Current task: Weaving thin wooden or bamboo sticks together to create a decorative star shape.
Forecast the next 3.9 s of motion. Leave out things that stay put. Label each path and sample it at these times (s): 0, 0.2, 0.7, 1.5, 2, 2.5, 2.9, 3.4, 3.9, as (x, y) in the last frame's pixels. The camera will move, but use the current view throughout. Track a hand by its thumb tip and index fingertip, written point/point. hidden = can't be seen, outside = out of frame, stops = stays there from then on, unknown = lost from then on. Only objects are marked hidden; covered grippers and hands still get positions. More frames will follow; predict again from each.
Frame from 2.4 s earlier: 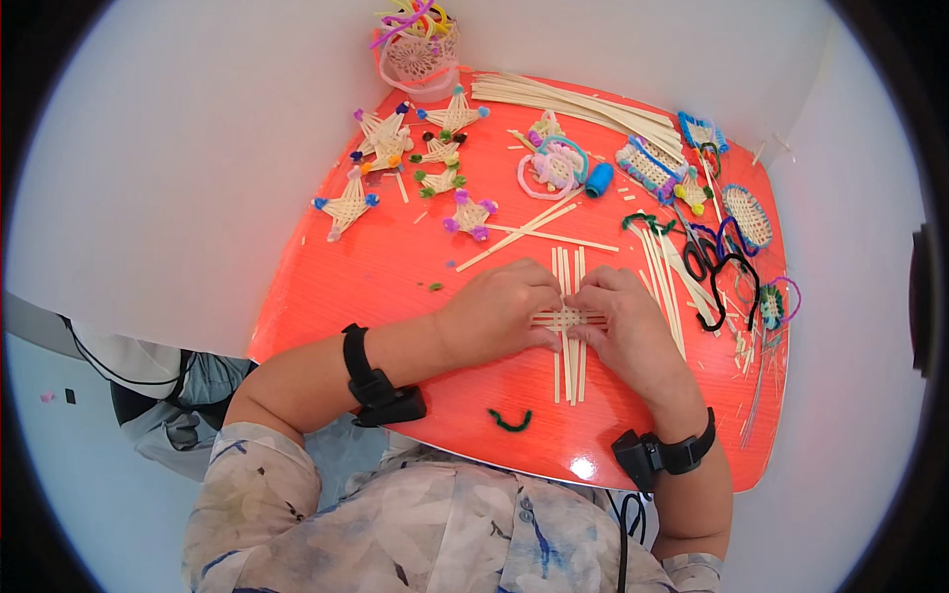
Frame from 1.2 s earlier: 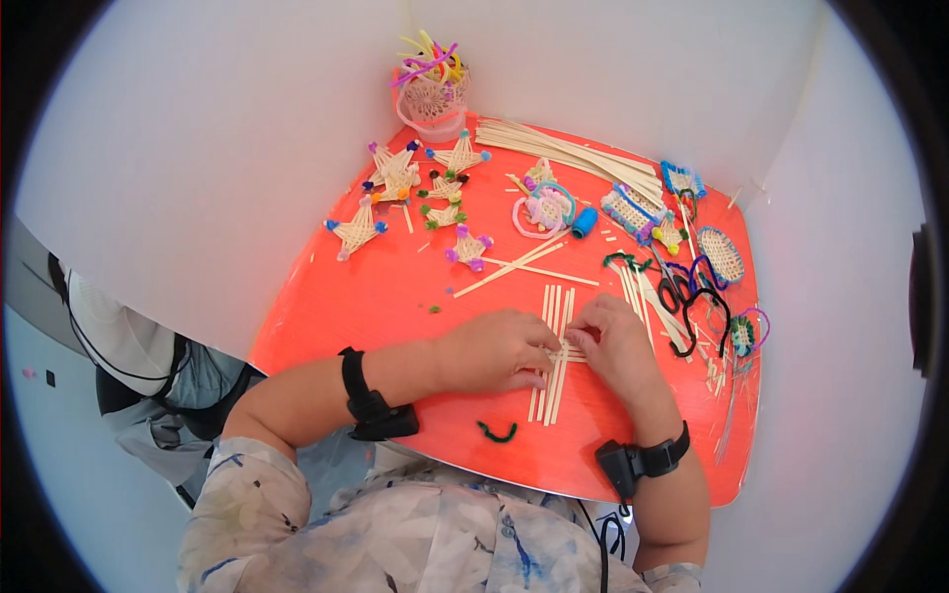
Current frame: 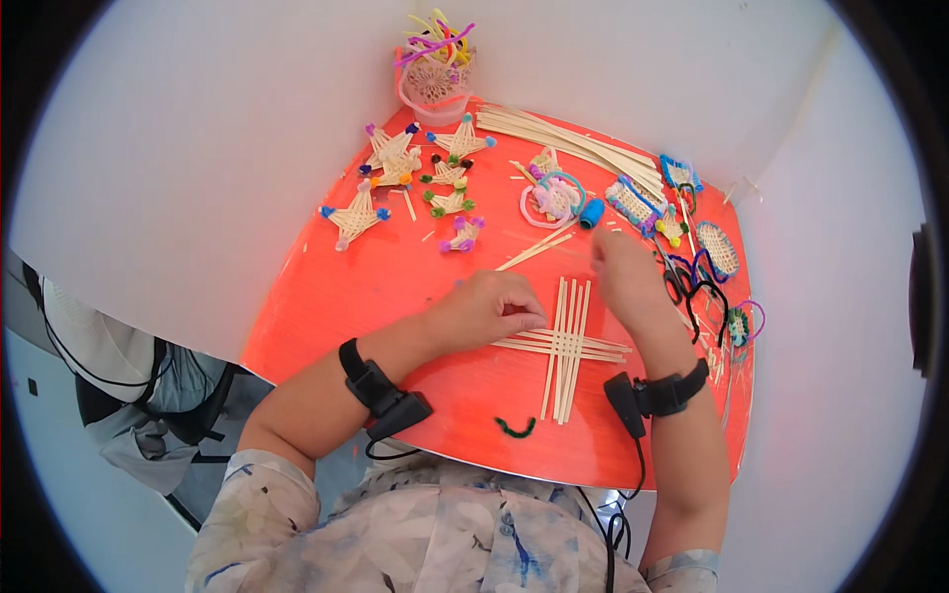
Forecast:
woven bamboo stick lattice: (566, 345) (566, 345) (562, 347) (585, 287) (578, 286) (565, 280) (563, 277) (563, 276) (563, 284)
thin bamboo stick: (594, 255) (602, 254) (581, 278) (658, 263) (635, 262) (639, 247) (640, 262) (628, 261) (630, 259)
left hand: (535, 327)/(539, 322) (535, 329)/(537, 323) (542, 327)/(544, 319) (590, 306)/(593, 294) (588, 302)/(593, 291) (570, 274)/(569, 276) (566, 273)/(561, 273) (565, 273)/(563, 268) (571, 284)/(568, 281)
right hand: (600, 260)/(600, 253) (617, 275)/(623, 274) (575, 309)/(588, 319) (633, 260)/(632, 272) (589, 309)/(604, 299) (636, 259)/(625, 267) (646, 259)/(631, 256) (627, 267)/(622, 261) (626, 264)/(625, 266)

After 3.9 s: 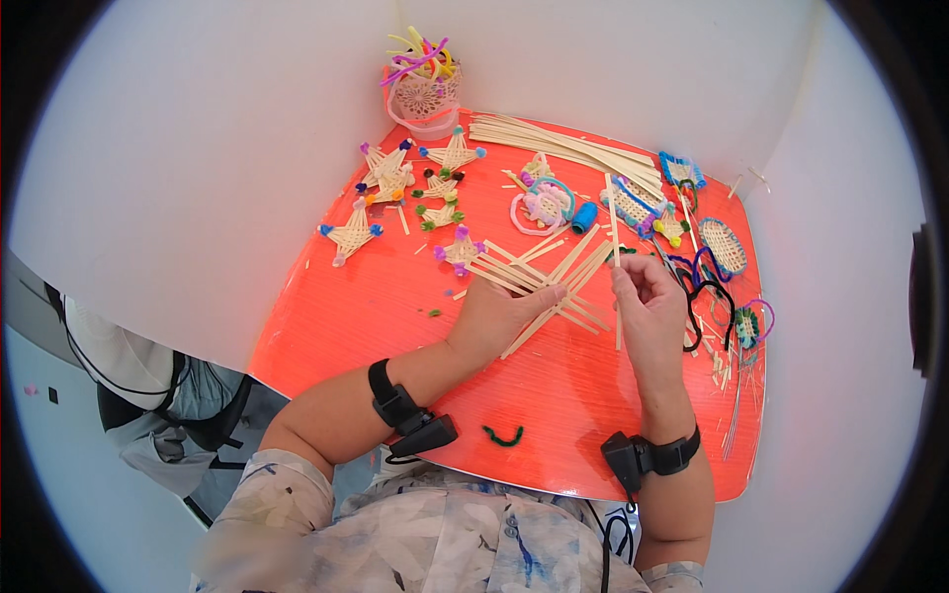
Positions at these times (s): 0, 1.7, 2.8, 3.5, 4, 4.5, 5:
woven bamboo stick lattice: (552, 291) (552, 298) (553, 307) (555, 300) (555, 304) (558, 306) (574, 319)
thin bamboo stick: (617, 261) (608, 268) (598, 270) (580, 278) (575, 279) (573, 283) (584, 302)
left hand: (559, 290)/(557, 287) (558, 296)/(555, 288) (553, 278)/(560, 287) (555, 283)/(557, 284) (563, 302)/(565, 280) (564, 302)/(567, 288) (538, 279)/(528, 245)
right hand: (616, 267)/(615, 269) (608, 275)/(607, 281) (603, 287)/(603, 284) (600, 298)/(606, 295) (595, 300)/(598, 303) (592, 302)/(595, 306) (604, 312)/(608, 319)

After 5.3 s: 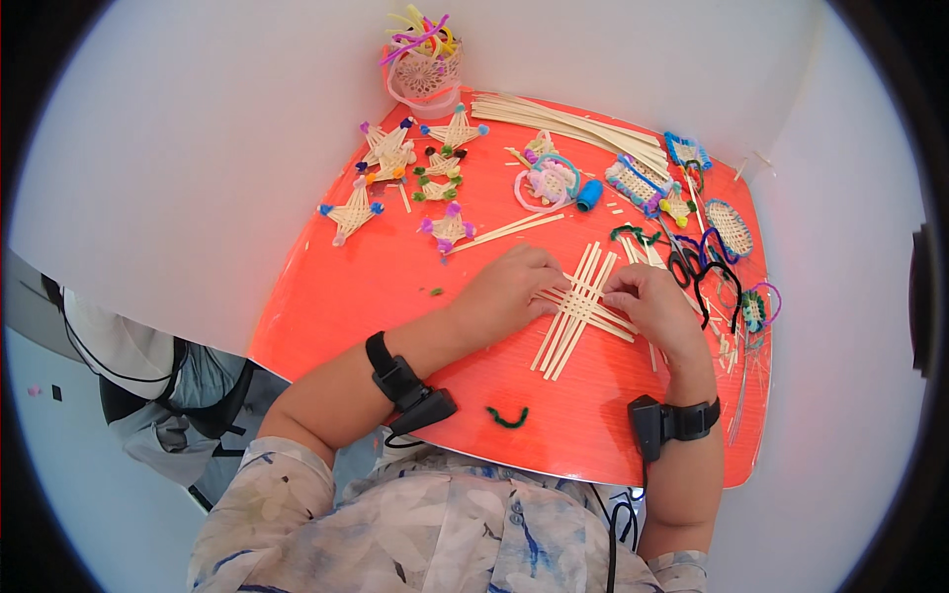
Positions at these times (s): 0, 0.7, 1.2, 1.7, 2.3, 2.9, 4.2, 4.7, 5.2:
right hand: (610, 299)/(613, 298) (617, 299)/(620, 289) (608, 292)/(609, 287) (639, 263)/(641, 254) (600, 320)/(606, 288) (596, 319)/(603, 291) (597, 319)/(607, 295) (594, 310)/(606, 294) (597, 315)/(608, 305)

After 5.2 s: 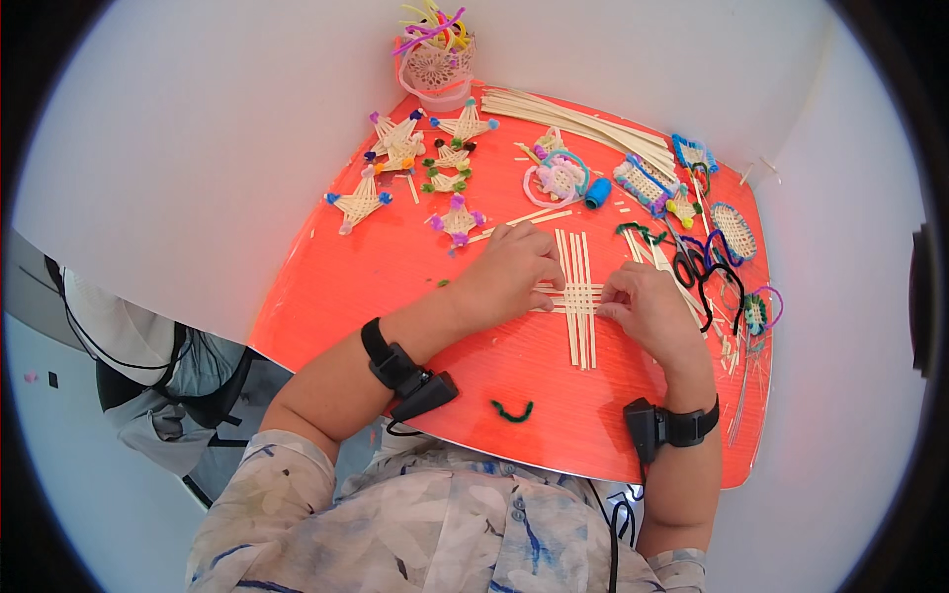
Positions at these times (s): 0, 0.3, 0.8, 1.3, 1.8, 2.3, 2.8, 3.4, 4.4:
thin bamboo stick: (507, 225) (507, 225) (507, 225) (507, 225) (507, 225) (507, 225) (507, 225) (507, 225) (545, 221)
left hand: (548, 313)/(557, 290) (557, 311)/(562, 298) (557, 320)/(564, 311) (553, 315)/(560, 309) (549, 310)/(565, 307) (546, 313)/(562, 309) (550, 314)/(563, 300) (554, 304)/(560, 283) (495, 228)/(492, 228)
right hand: (602, 311)/(613, 302) (604, 307)/(614, 296) (587, 302)/(586, 286) (582, 302)/(584, 285) (581, 304)/(583, 284) (581, 303)/(583, 283) (579, 305)/(584, 282) (579, 305)/(587, 279) (701, 222)/(696, 222)

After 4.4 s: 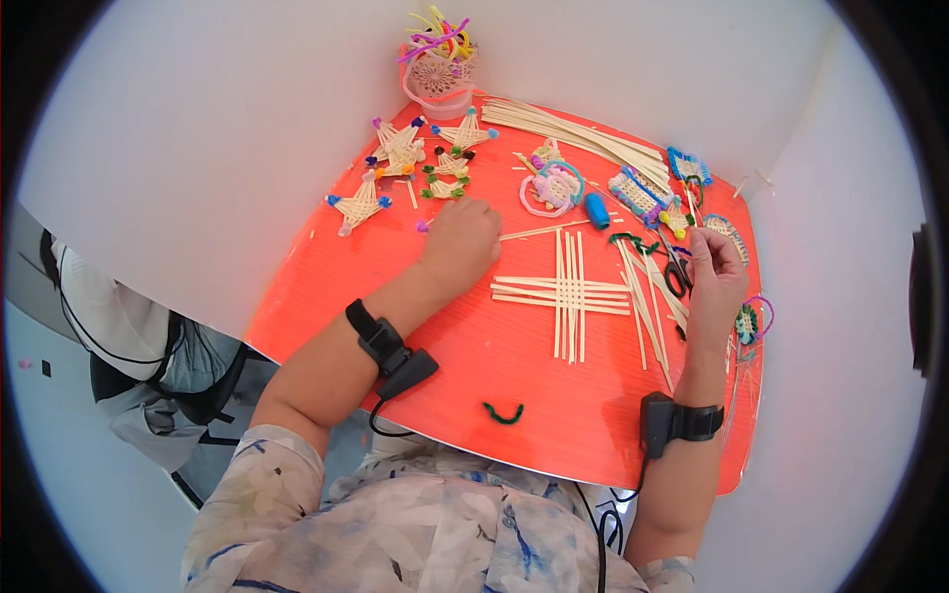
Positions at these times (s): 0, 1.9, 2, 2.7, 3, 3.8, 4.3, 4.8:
woven bamboo stick lattice: (569, 294) (582, 291) (585, 289) (586, 274) (579, 272) (556, 265) (553, 269) (558, 277)
thin bamboo stick: (543, 230) hidden hidden (628, 279) (635, 274) (640, 241) (625, 235) (620, 236)
left hand: (494, 236)/(490, 236) (554, 339)/(553, 335) (554, 339)/(553, 336) (558, 284)/(551, 273) (554, 269)/(548, 261) (561, 270)/(563, 263) (557, 270)/(563, 265) (562, 272)/(572, 273)
right hand: (695, 233)/(690, 234) (608, 298)/(622, 293) (612, 295)/(626, 291) (615, 289)/(623, 291) (609, 284)/(613, 289) (644, 249)/(637, 242) (613, 265)/(618, 259) (617, 262)/(620, 258)

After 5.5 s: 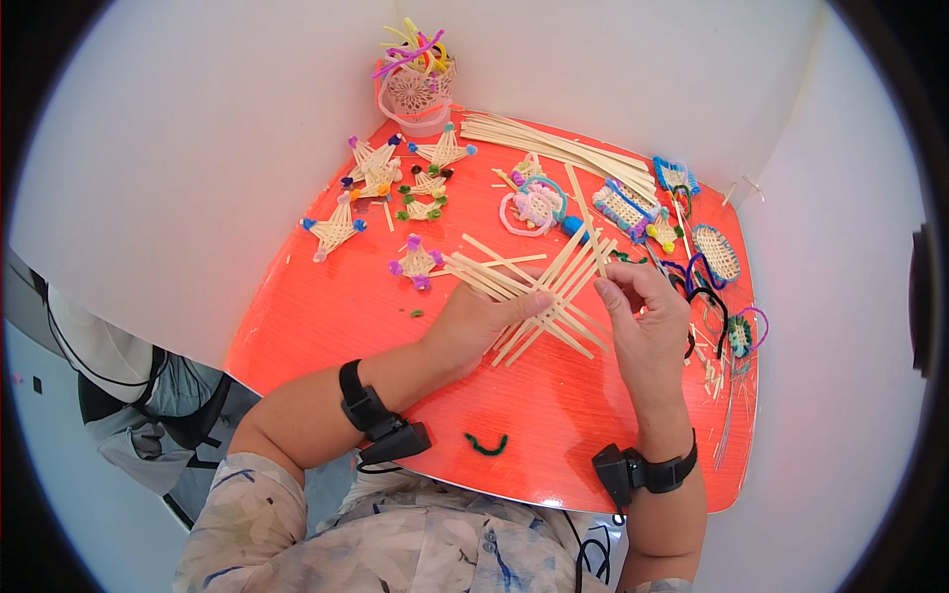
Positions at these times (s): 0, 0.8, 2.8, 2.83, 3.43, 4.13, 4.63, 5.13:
woven bamboo stick lattice: (541, 304) (549, 313) (544, 323) (544, 323) (542, 324) (549, 326) (548, 333) (561, 313)
left hand: (545, 294)/(552, 286) (547, 300)/(556, 294) (567, 275)/(557, 266) (567, 274)/(556, 267) (564, 275)/(552, 270) (561, 268)/(558, 265) (564, 271)/(562, 269) (541, 243)/(521, 206)

